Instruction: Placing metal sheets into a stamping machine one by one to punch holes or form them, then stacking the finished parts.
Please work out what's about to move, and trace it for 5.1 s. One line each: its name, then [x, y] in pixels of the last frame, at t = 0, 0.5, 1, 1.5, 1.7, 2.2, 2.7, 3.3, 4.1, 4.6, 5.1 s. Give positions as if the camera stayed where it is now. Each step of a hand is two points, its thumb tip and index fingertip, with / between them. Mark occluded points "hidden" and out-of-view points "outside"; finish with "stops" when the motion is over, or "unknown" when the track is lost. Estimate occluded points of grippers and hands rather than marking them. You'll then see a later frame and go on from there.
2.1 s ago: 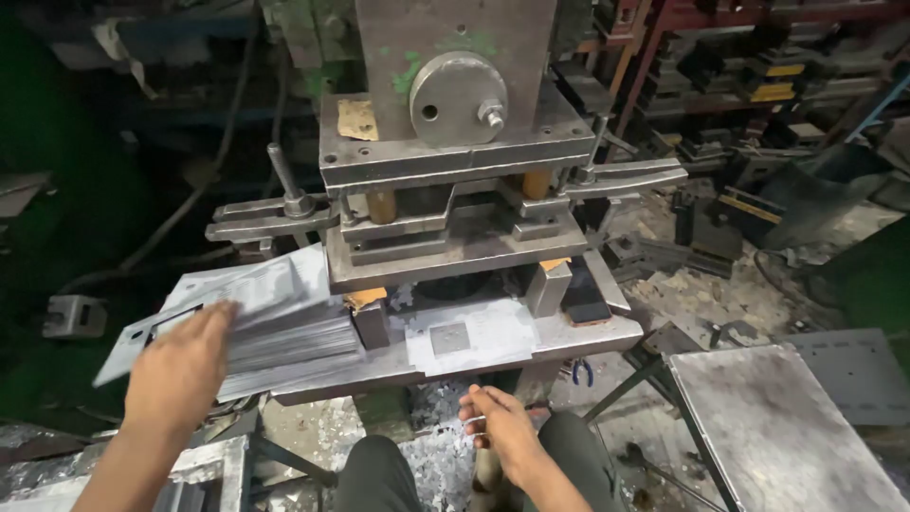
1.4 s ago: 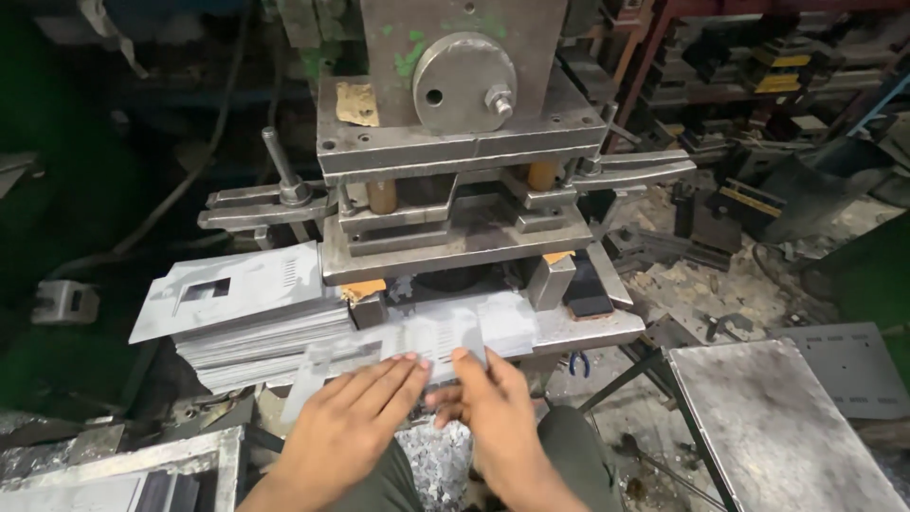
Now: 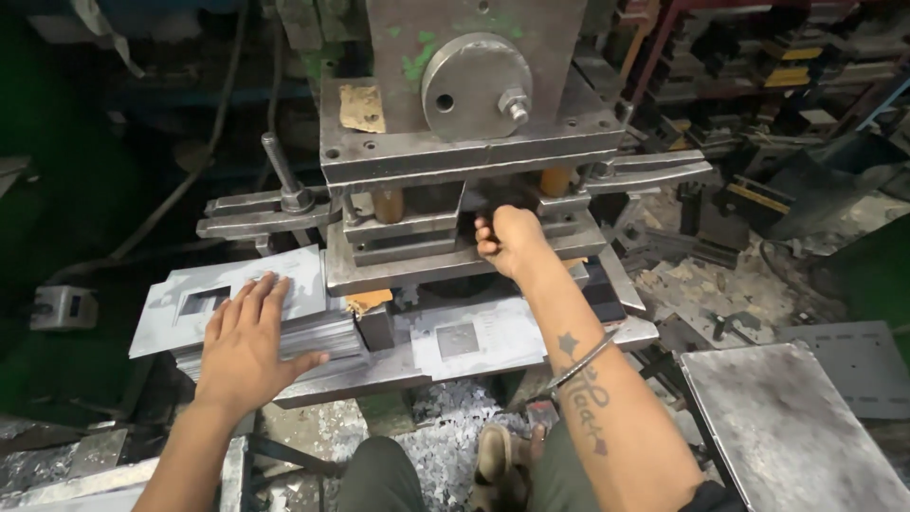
slotted metal sheet: [491, 199] [493, 201] [496, 199] [501, 202] [480, 298] [493, 357] stops
slotted metal sheet: [227, 297] [227, 297] [227, 297] [227, 297] [227, 297] [232, 292] [204, 333] [403, 354] [495, 203] stops
left hand: [325, 358]/[279, 280] [325, 349]/[276, 279] [321, 343]/[276, 277] [314, 332]/[276, 277] [303, 328]/[274, 280] [187, 325]/[187, 305] [254, 366]/[270, 329] [413, 430]/[416, 358] [327, 358]/[273, 275] [330, 352]/[277, 276] [329, 345]/[277, 276]
right hand: [491, 224]/[482, 219] [475, 220]/[475, 224] [481, 221]/[474, 220] [486, 225]/[480, 231] [500, 320]/[493, 330] [494, 363]/[487, 382] [476, 397]/[470, 418] [485, 362]/[466, 367] [478, 225]/[469, 242] [490, 223]/[481, 216] [474, 218]/[470, 224]

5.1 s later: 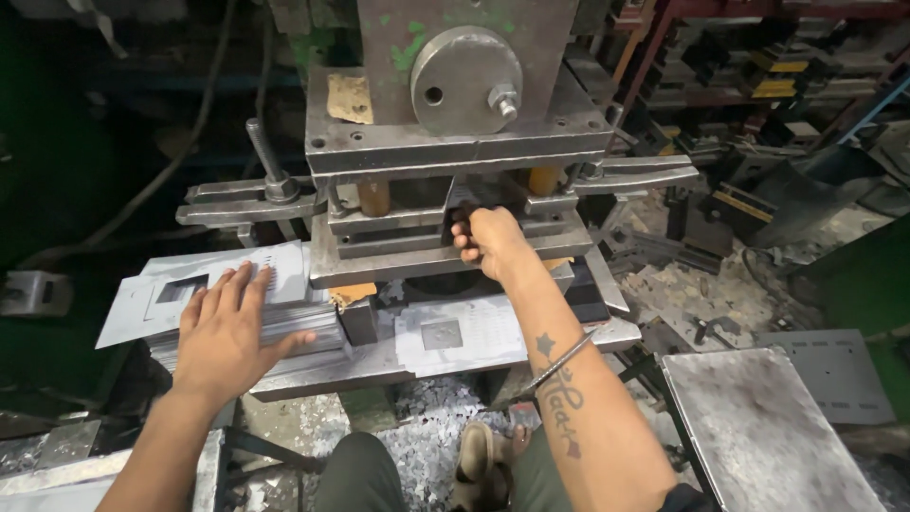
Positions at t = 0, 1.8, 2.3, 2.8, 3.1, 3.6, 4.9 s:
slotted metal sheet: [483, 198] [456, 340] stops
slotted metal sheet: [202, 294] [202, 294] [202, 294] [225, 307] [349, 325] [455, 248] [475, 198]
left hand: [313, 339]/[260, 267] [296, 329]/[248, 271] [297, 328]/[253, 271] [216, 341]/[247, 286] [397, 379]/[418, 322] [315, 336]/[260, 242] [311, 352]/[253, 270]

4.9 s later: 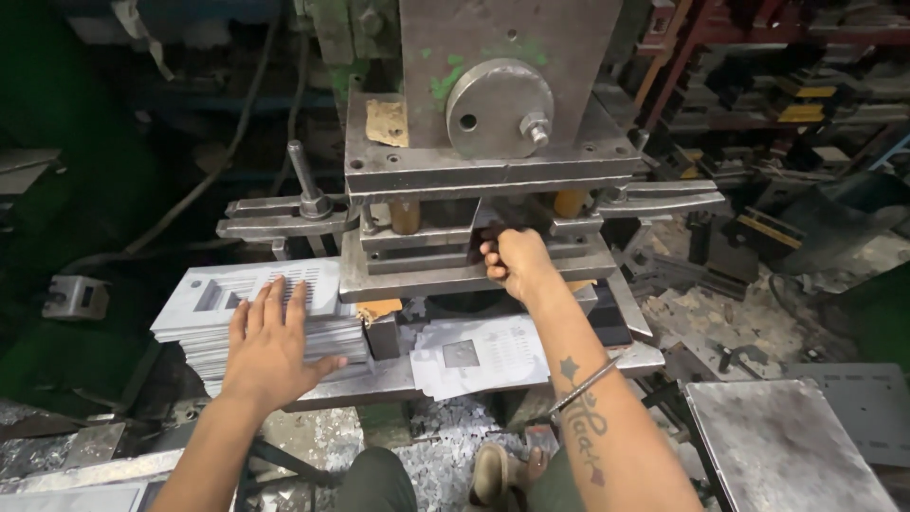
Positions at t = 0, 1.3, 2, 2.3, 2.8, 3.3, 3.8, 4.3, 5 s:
slotted metal sheet: [505, 218] [479, 350] [499, 370] [499, 370] [499, 370] [499, 370] [499, 370] [499, 370] hidden
slotted metal sheet: [247, 293] [247, 293] [406, 340] [487, 271] [507, 217] [508, 213] [508, 213] [503, 224] [477, 329]
left hand: [343, 362]/[292, 282] [320, 348]/[288, 286] [399, 394]/[443, 341] [328, 345]/[290, 267] [328, 355]/[296, 275] [335, 354]/[293, 276] stops
right hand: [496, 237]/[488, 238] [516, 372]/[507, 380] [476, 350]/[461, 346] [560, 274]/[549, 273] [491, 243]/[480, 249] [504, 242]/[498, 238] [497, 236]/[494, 238] [498, 239]/[493, 241] [516, 360]/[507, 372]

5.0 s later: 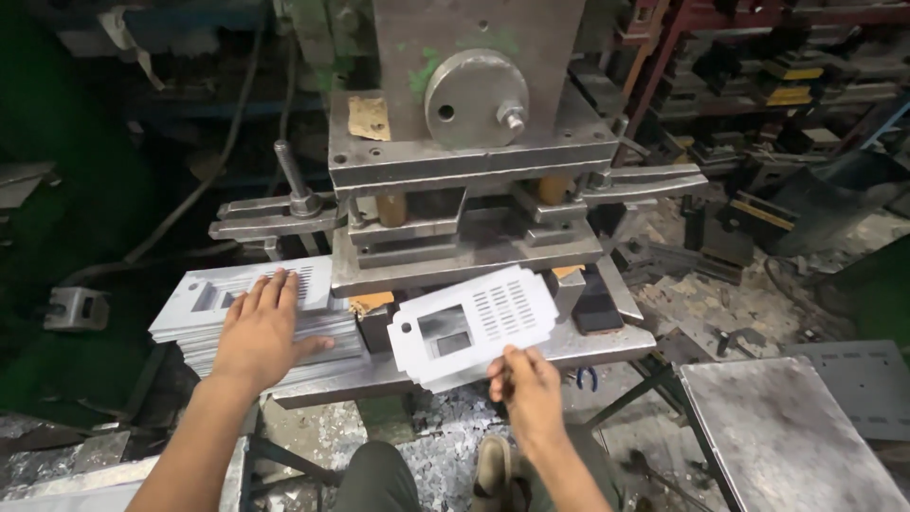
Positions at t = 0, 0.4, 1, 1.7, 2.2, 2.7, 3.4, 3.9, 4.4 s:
slotted metal sheet: [472, 321] [469, 344] stops
slotted metal sheet: [242, 293] [242, 293] [242, 298] [248, 259] [227, 291] [230, 288] [224, 303] [192, 332] [412, 330]
left hand: [331, 344]/[287, 274] [323, 342]/[287, 285] [323, 340]/[288, 304] [261, 283]/[252, 262] [290, 334]/[270, 290] [275, 336]/[272, 293] [305, 344]/[245, 293] [229, 335]/[236, 305] [394, 383]/[427, 344]
right hand: [510, 349]/[502, 361] [509, 388]/[498, 405] [510, 429]/[497, 444] [510, 448]/[499, 462] [507, 453]/[499, 468] [506, 457]/[497, 470] [501, 465]/[493, 477] [491, 458]/[483, 467] [472, 348]/[456, 354]

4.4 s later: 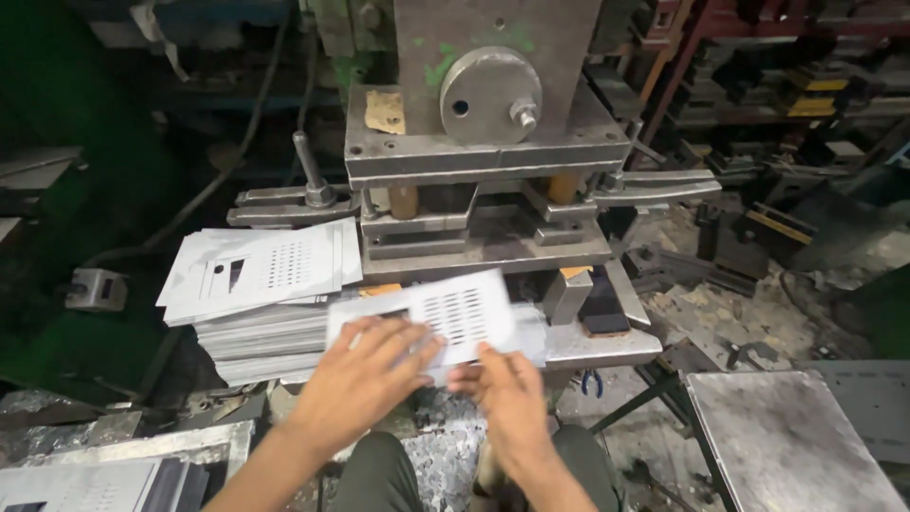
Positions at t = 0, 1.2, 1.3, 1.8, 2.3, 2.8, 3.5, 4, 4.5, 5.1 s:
slotted metal sheet: [422, 324] [509, 211] [509, 210] [509, 209] [510, 210] [508, 212] [482, 340] stops
slotted metal sheet: [260, 269] [260, 269] [260, 269] [260, 269] [260, 269] [260, 269] [259, 261] [244, 275] [349, 308] [457, 286]
left hand: [402, 374]/[436, 337] [349, 342]/[315, 260] [350, 344]/[313, 261] [352, 339]/[314, 258] [351, 337]/[314, 254] [349, 337]/[313, 259] [269, 279]/[287, 265] [283, 287]/[289, 281] [392, 355]/[417, 311] [405, 352]/[350, 267]
right hand: [479, 346]/[464, 351] [508, 229]/[496, 227] [502, 232]/[494, 229] [495, 233]/[487, 234] [495, 231]/[489, 233] [501, 225]/[495, 229] [502, 378]/[492, 398] [465, 396]/[457, 415] [451, 378]/[431, 379] [543, 305]/[530, 311]

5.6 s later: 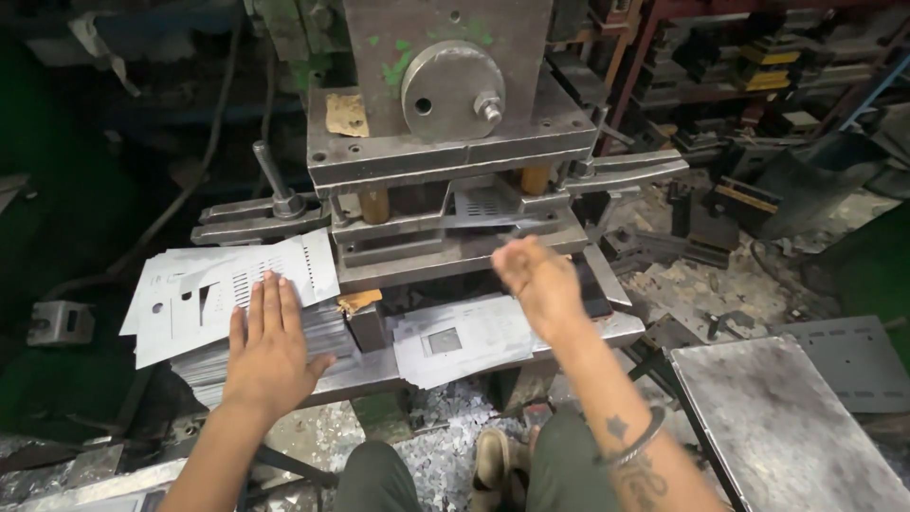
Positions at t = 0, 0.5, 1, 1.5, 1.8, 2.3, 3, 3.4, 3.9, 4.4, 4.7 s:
slotted metal sheet: [483, 208] [477, 204] [479, 204] [478, 209] [480, 209] [465, 329] [466, 341] stops
slotted metal sheet: [235, 297] [235, 297] [235, 297] [235, 297] [235, 297] [235, 297] [364, 342] [440, 286] [484, 208] stops
left hand: [331, 357]/[279, 282] [328, 361]/[279, 283] [329, 359]/[279, 283] [329, 354]/[281, 281] [327, 356]/[282, 282] [318, 346]/[280, 287] [390, 391]/[411, 348] [382, 359]/[331, 275] [343, 363]/[287, 280] stops
right hand: [538, 239]/[522, 247] [469, 227]/[455, 232] [471, 228]/[463, 226] [474, 229]/[464, 225] [476, 226]/[466, 222] [503, 355]/[498, 361] [466, 378]/[432, 373] [529, 290]/[513, 297] [482, 257]/[467, 261] [482, 216]/[471, 224] [473, 226]/[465, 229]

